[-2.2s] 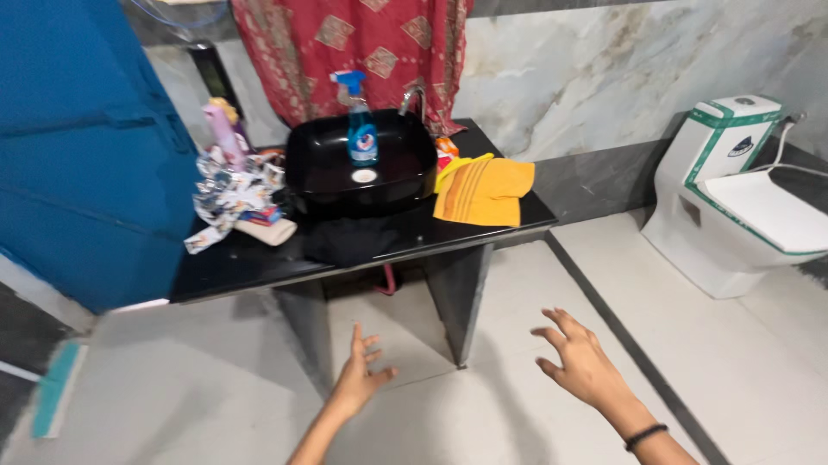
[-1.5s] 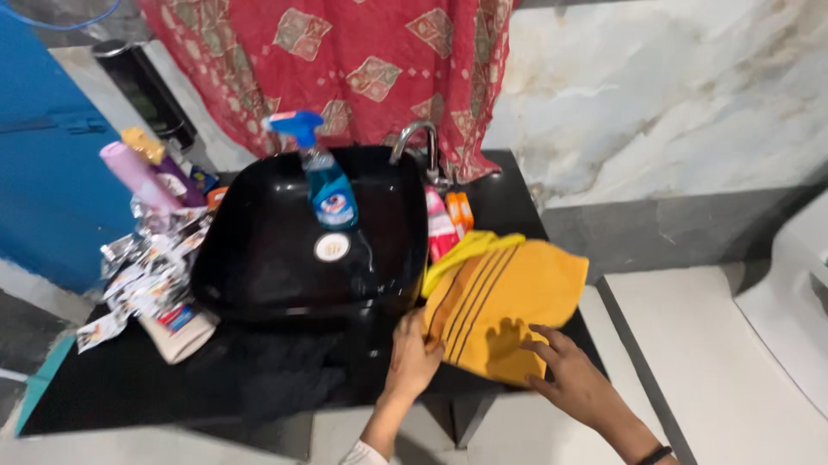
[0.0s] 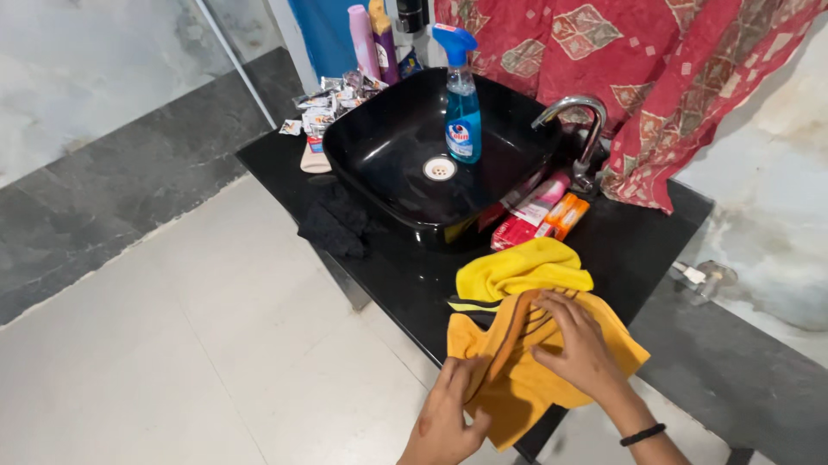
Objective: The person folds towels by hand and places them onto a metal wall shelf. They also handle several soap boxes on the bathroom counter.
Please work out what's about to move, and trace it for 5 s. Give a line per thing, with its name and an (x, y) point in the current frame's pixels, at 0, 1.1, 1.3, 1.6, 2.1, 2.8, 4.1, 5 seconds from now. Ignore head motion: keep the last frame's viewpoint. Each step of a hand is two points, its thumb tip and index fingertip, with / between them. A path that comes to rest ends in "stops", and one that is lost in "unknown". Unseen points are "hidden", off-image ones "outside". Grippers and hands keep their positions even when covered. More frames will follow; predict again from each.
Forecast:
orange striped towel: (530, 359) (515, 337) (499, 346) (495, 338) (495, 331) (480, 356) (449, 339) (466, 293)
bright yellow cloth: (523, 269) (522, 192) (582, 147) (551, 212) (502, 249) stops
grey cloth with yellow backing: (471, 309) (471, 309) (471, 309) (471, 309) (471, 309) (452, 313) (544, 214) (544, 214)
left hand: (476, 415)/(478, 366) (419, 402)/(416, 374) (421, 400)/(423, 377) (470, 416)/(471, 389) (496, 356)/(461, 292) (472, 385)/(471, 351) (442, 419)/(412, 392) (384, 383)/(374, 368)
right hand: (534, 350)/(538, 304) (517, 219)/(532, 196) (555, 199)/(568, 178) (522, 258)/(519, 230) (489, 334)/(481, 333) (443, 329)/(450, 308) (478, 415)/(458, 367) (564, 272)/(543, 261)

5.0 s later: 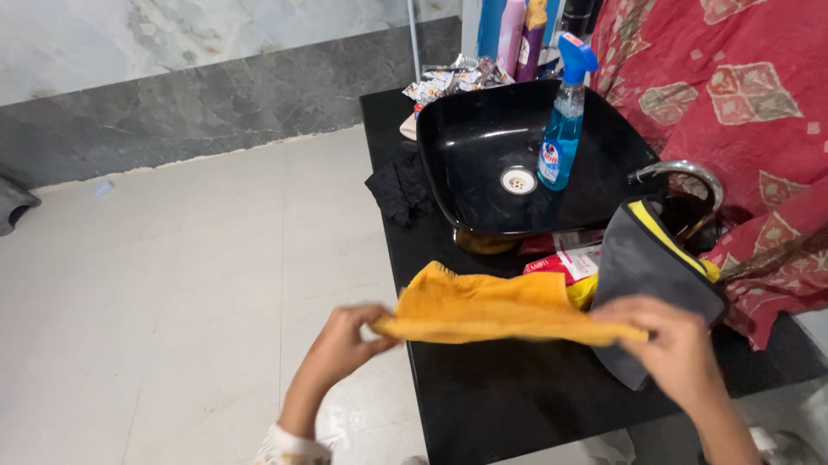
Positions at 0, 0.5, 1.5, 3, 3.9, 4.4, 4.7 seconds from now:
orange striped towel: (498, 310) (467, 346) (451, 329) (450, 340) (463, 348) (459, 342) (460, 341)
left hand: (398, 342)/(396, 325) (378, 392)/(372, 382) (377, 432)/(380, 398) (406, 430)/(414, 397) (379, 380)/(361, 367) (424, 410)/(411, 365) (381, 404)/(400, 366)
right hand: (621, 337)/(605, 315) (560, 380)/(565, 358) (566, 372)/(558, 354) (544, 416)/(509, 363) (565, 363)/(579, 344) (496, 405)/(504, 353) (555, 375)/(542, 347)

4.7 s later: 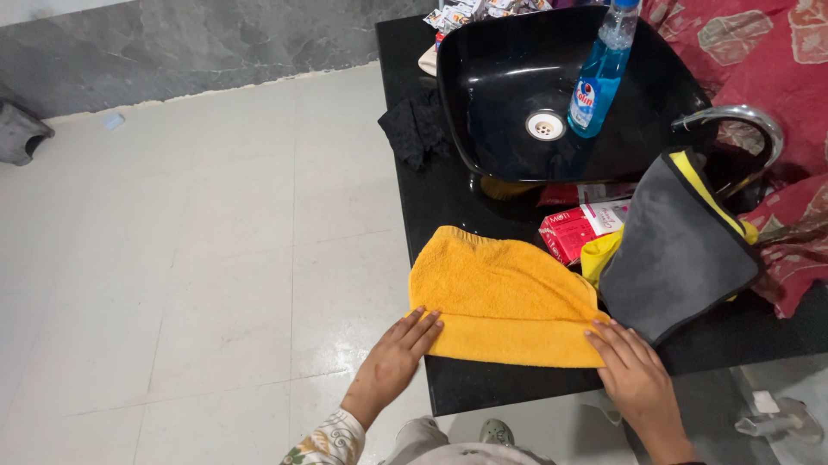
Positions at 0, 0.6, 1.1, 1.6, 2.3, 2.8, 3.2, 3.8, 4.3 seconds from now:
orange striped towel: (505, 307) (510, 326) (508, 323) (517, 343) (492, 334) (473, 343) (525, 341) (516, 325) (503, 321)
left hand: (414, 352)/(438, 320) (412, 332)/(410, 326) (490, 391)/(485, 336) (417, 364)/(422, 343) (400, 339)/(402, 326) (384, 355)/(397, 363) (423, 326)/(416, 291) (431, 306)/(421, 287) (406, 308)/(398, 307)
right hand: (600, 362)/(592, 331) (611, 345)/(621, 329) (504, 375)/(520, 326) (619, 380)/(611, 347) (582, 345)/(585, 324) (546, 318)/(573, 303) (611, 360)/(627, 346) (595, 346)/(615, 330) (587, 321)/(605, 316)

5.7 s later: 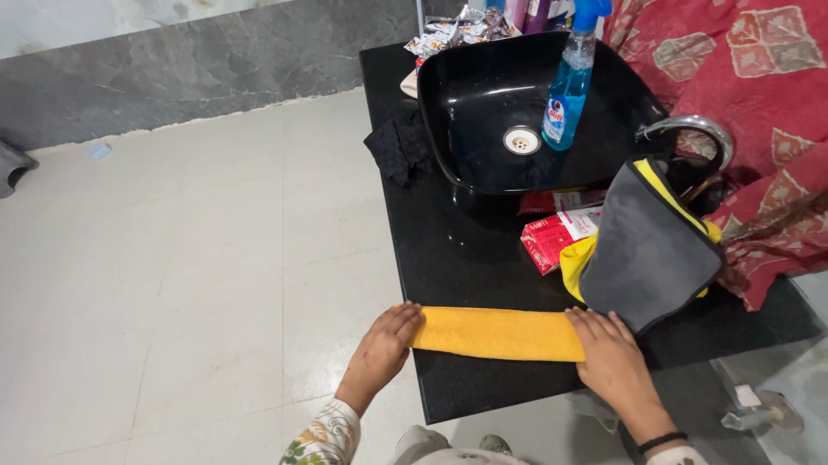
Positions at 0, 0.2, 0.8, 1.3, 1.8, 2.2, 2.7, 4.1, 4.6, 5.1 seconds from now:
orange striped towel: (499, 333) (489, 335) (474, 347) (458, 353) (379, 304) (266, 246) (120, 58) outside outside outside
left hand: (400, 339)/(419, 311) (398, 335)/(405, 310) (406, 340)/(388, 307) (391, 360)/(395, 342) (292, 324)/(302, 291) (160, 299)/(165, 257) (7, 111)/outside outside outside outside
right hand: (585, 359)/(569, 308) (579, 357)/(567, 317) (535, 350)/(555, 305) (521, 363)/(515, 338) (480, 296)/(446, 277) (365, 211)/(320, 196) (245, 18)/outside outside outside outside

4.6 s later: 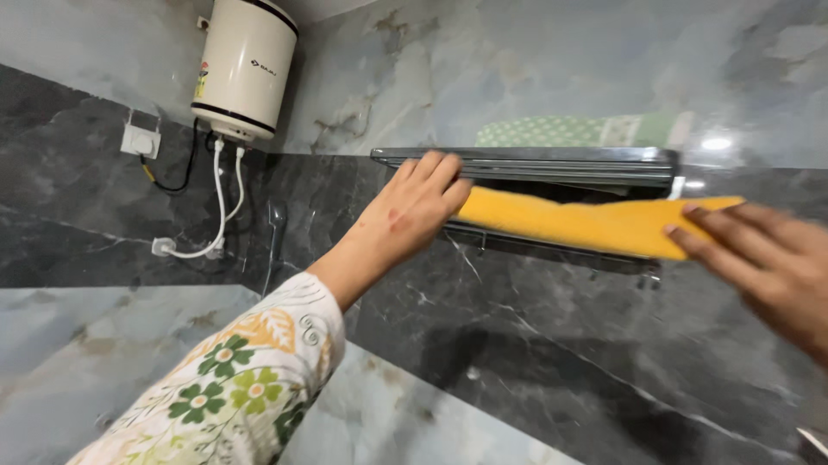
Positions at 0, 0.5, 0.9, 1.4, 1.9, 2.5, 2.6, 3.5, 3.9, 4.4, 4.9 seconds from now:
orange striped towel: (589, 223) (583, 160) (608, 168) (601, 195) (593, 173) (589, 130) (594, 127) (594, 140) (590, 136) (589, 149) (541, 154)
left hand: (440, 204)/(459, 190) (462, 161)/(467, 153) (489, 161)/(499, 151) (483, 185)/(491, 175) (474, 173)/(486, 162) (488, 124)/(482, 110) (495, 120)/(493, 102) (502, 122)/(507, 113) (499, 138)/(498, 118) (495, 139)/(500, 130) (518, 174)/(512, 175)
right hand: (716, 247)/(674, 223) (711, 140)/(706, 135) (738, 162)/(733, 159) (759, 177)/(761, 177) (731, 172)/(724, 156) (699, 129)/(700, 107) (700, 128)/(704, 109) (691, 154)/(695, 144) (696, 153)/(694, 141) (692, 161)/(709, 147) (589, 223)/(624, 181)

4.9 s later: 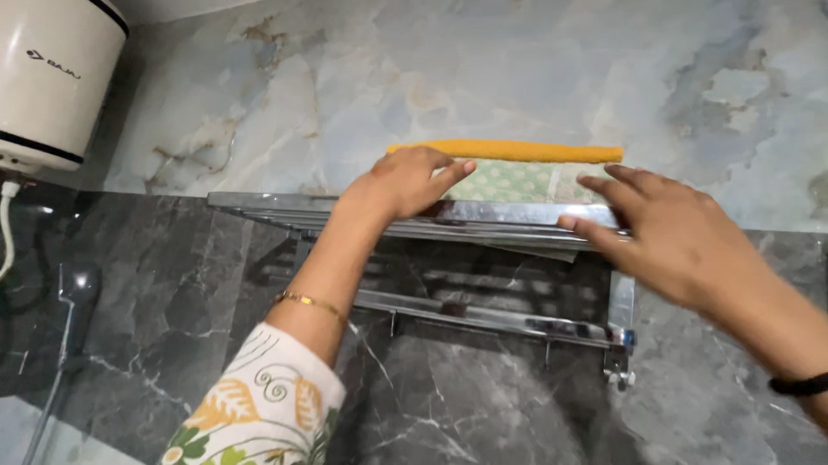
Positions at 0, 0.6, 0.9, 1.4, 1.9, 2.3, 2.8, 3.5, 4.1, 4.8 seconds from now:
left hand: (472, 166)/(453, 172) (362, 292)/(371, 212) (330, 400)/(360, 326) outside unknown
right hand: (577, 228)/(601, 173) (603, 310)/(626, 197) outside/(650, 369) unknown

